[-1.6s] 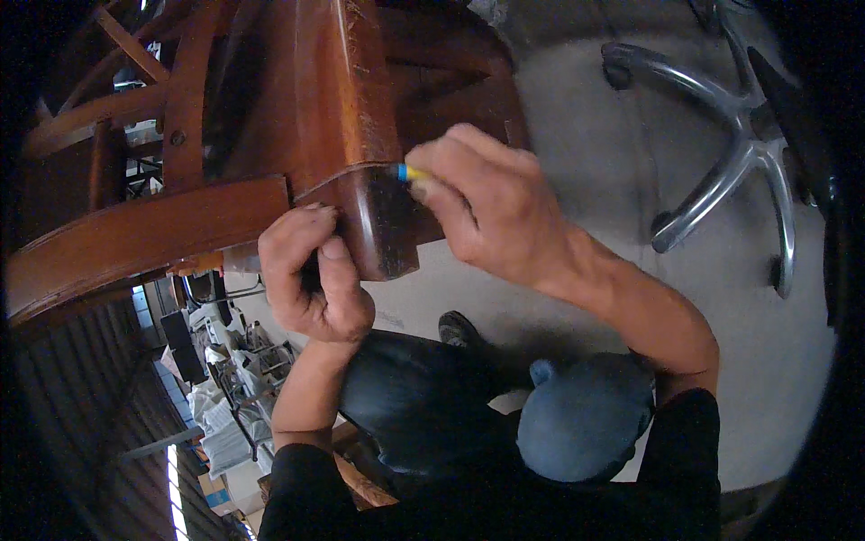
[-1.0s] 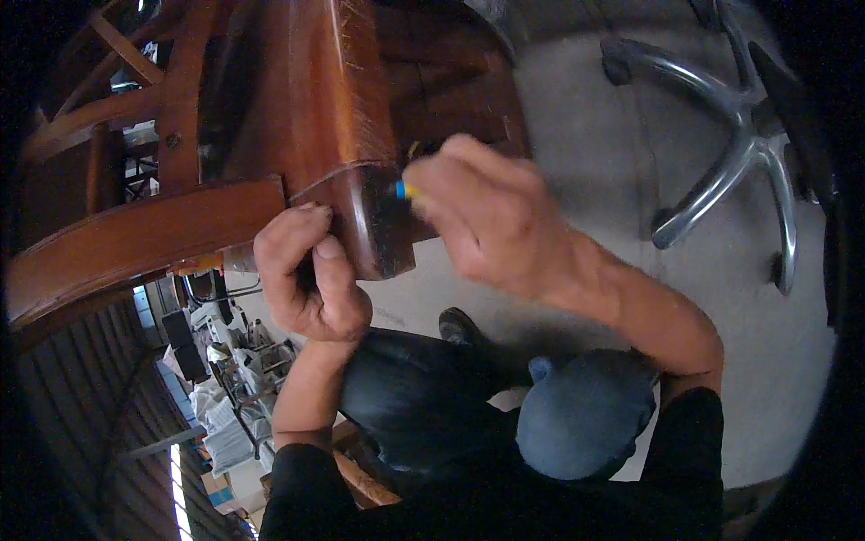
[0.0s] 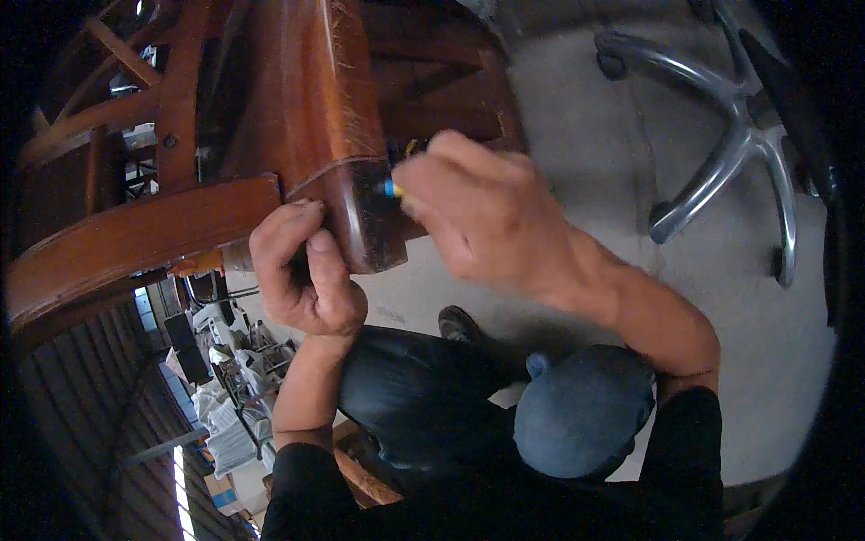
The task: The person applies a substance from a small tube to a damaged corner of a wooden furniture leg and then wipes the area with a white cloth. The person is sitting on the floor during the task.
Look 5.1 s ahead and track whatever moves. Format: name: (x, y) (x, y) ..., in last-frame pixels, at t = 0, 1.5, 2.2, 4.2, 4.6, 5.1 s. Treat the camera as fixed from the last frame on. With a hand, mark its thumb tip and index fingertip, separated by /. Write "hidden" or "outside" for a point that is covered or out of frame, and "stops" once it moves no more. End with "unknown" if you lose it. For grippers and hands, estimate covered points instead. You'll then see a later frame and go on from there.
yellow and blue touch-up marker: (401, 191) (391, 194) (395, 171) (396, 171) (388, 178) (412, 239)
right hand: (427, 198)/(415, 182) (413, 197)/(400, 175) (422, 192)/(413, 180) (411, 190)/(419, 187) (408, 196)/(417, 185) (433, 252)/(431, 236)

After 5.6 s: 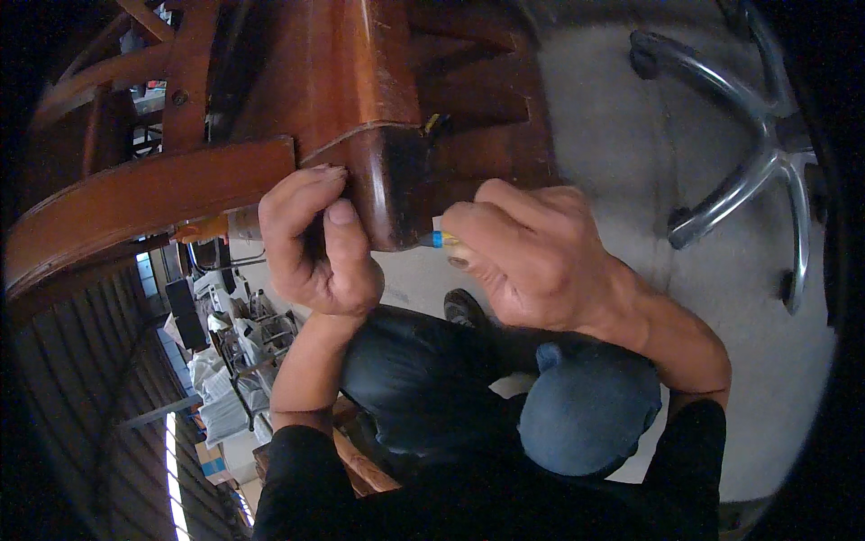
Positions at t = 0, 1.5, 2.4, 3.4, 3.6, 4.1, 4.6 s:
yellow and blue touch-up marker: (450, 241) (430, 247) (448, 245) (486, 225) (464, 232) (454, 218) (447, 191)
left hand: (337, 205)/(330, 180) (337, 202)/(334, 180) (322, 195)/(328, 172) (317, 202)/(326, 183) (315, 202)/(328, 185) (313, 210)/(322, 187) (315, 212)/(323, 190)
right hand: (461, 251)/(457, 231) (458, 259)/(440, 233) (468, 257)/(453, 236) (474, 243)/(471, 223) (464, 234)/(458, 216) (464, 225)/(454, 209) (444, 219)/(451, 202)

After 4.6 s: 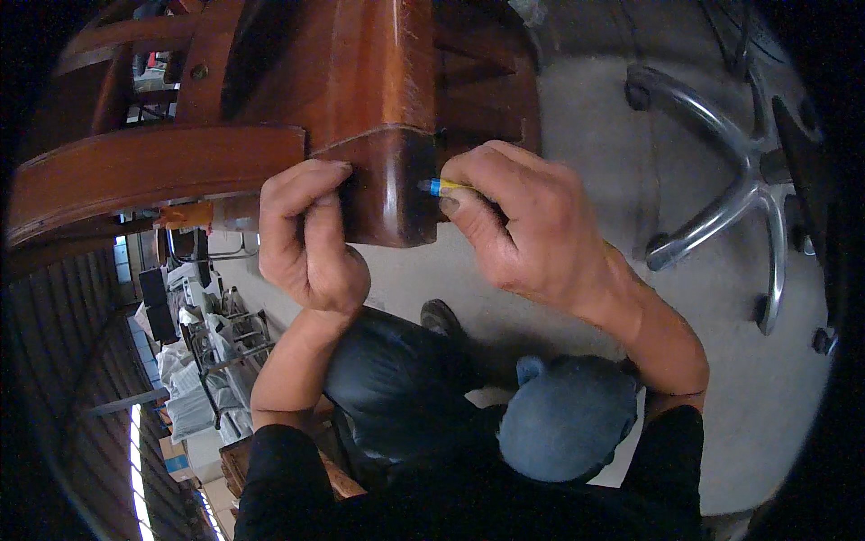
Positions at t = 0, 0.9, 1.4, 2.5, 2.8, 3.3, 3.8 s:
yellow and blue touch-up marker: (456, 188) (452, 202) (452, 182) (449, 184) (445, 212) (436, 229) (435, 241)
left hand: (320, 196)/(331, 175) (321, 195)/(333, 175) (322, 193)/(334, 173) (337, 188)/(340, 171) stops
right hand: (450, 215)/(458, 200) (458, 210)/(459, 195) (459, 204)/(456, 188) (454, 200)/(457, 188) (452, 213)/(457, 203) (455, 231)/(448, 209) (451, 244)/(450, 228)

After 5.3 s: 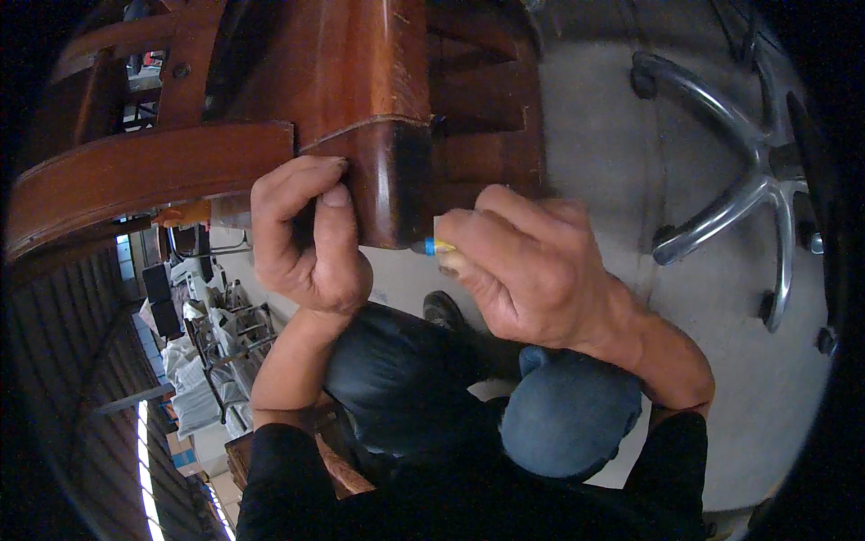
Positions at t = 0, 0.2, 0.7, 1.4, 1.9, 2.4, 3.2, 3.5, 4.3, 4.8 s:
yellow and blue touch-up marker: (445, 246) (452, 237) (438, 232) (442, 233) (453, 227) (475, 228) (460, 249) (455, 241) (444, 253) (450, 250)
right hand: (451, 260)/(463, 246) (458, 251)/(454, 222) (452, 250)/(453, 228) (452, 235)/(455, 228) (454, 235)/(460, 227) (475, 250)/(473, 224) (463, 264)/(463, 231) (459, 262)/(459, 229) (461, 269)/(452, 241) (460, 266)/(457, 234)

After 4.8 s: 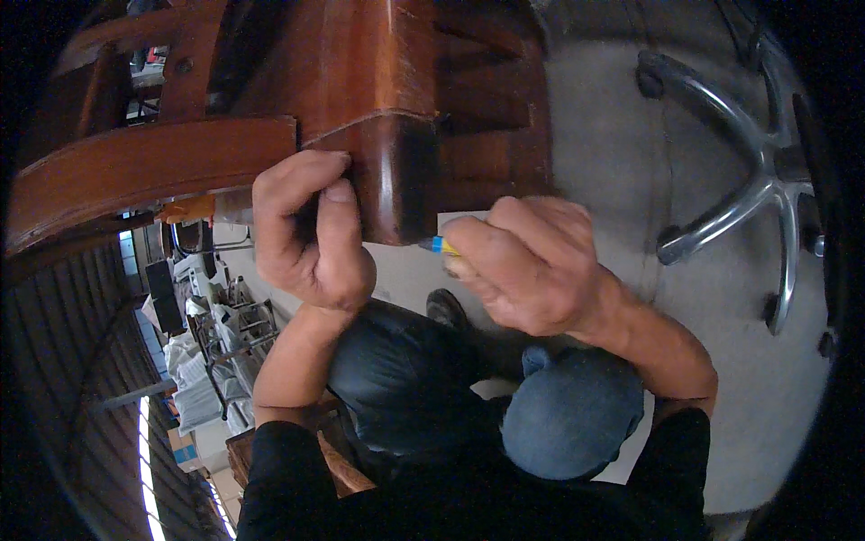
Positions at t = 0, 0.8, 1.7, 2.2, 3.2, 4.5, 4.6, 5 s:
yellow and blue touch-up marker: (451, 248) (460, 250) (465, 241) (459, 215) (448, 153) (575, 186) (574, 188) (596, 197)
left hand: (332, 183)/(334, 163) (331, 184)/(338, 163) (327, 185)/(333, 164) (330, 186)/(339, 167) (333, 199)/(342, 180) (372, 267)/(312, 133) (371, 264)/(314, 134) (327, 307)/(330, 283)
right hand: (461, 265)/(459, 231) (462, 262)/(463, 236) (469, 257)/(462, 224) (466, 228)/(464, 204) (455, 181)/(449, 154) (569, 187)/(565, 175) (572, 191)/(569, 178) (597, 199)/(598, 173)

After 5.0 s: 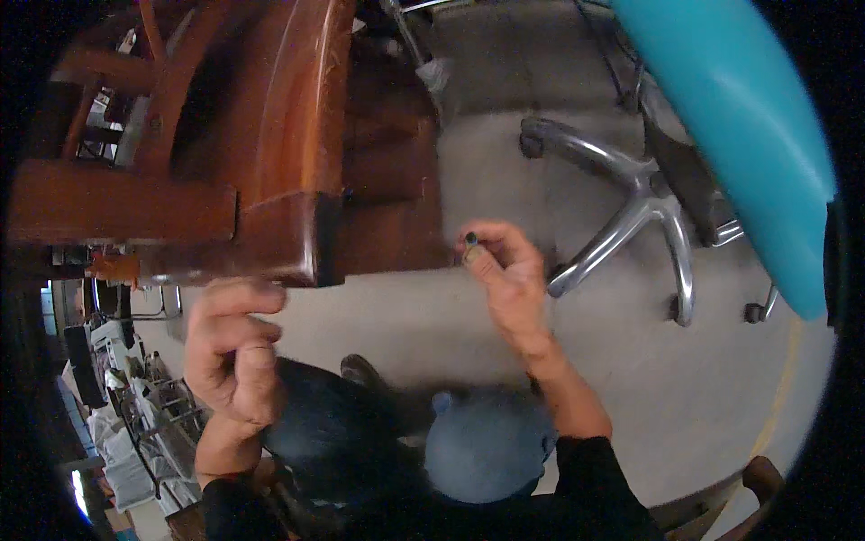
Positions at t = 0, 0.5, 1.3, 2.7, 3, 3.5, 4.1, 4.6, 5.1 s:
yellow and blue touch-up marker: (469, 249) (448, 241) (176, 263) (197, 291) (196, 290) (202, 286) (236, 248) (248, 290) (230, 300)
scrap of clear plastic film: (434, 74) hidden hidden (432, 82) (450, 68) (434, 66) (459, 61) (439, 44) outside
left hand: (264, 336)/(265, 320) (236, 354)/(226, 295) (191, 255)/(199, 230) (212, 275)/(218, 265) (210, 277)/(219, 269) (221, 274)/(225, 262) (254, 248)/(251, 236) (265, 265)/(263, 261) (245, 280)/(252, 274)
right hand: (469, 250)/(469, 230) (456, 245)/(454, 214) (438, 107)/(434, 116) (423, 79)/(432, 72) (454, 60)/(458, 65) (425, 77)/(427, 81) (447, 70)/(454, 83) (419, 42)/(422, 36) (373, 5)/(389, 24)

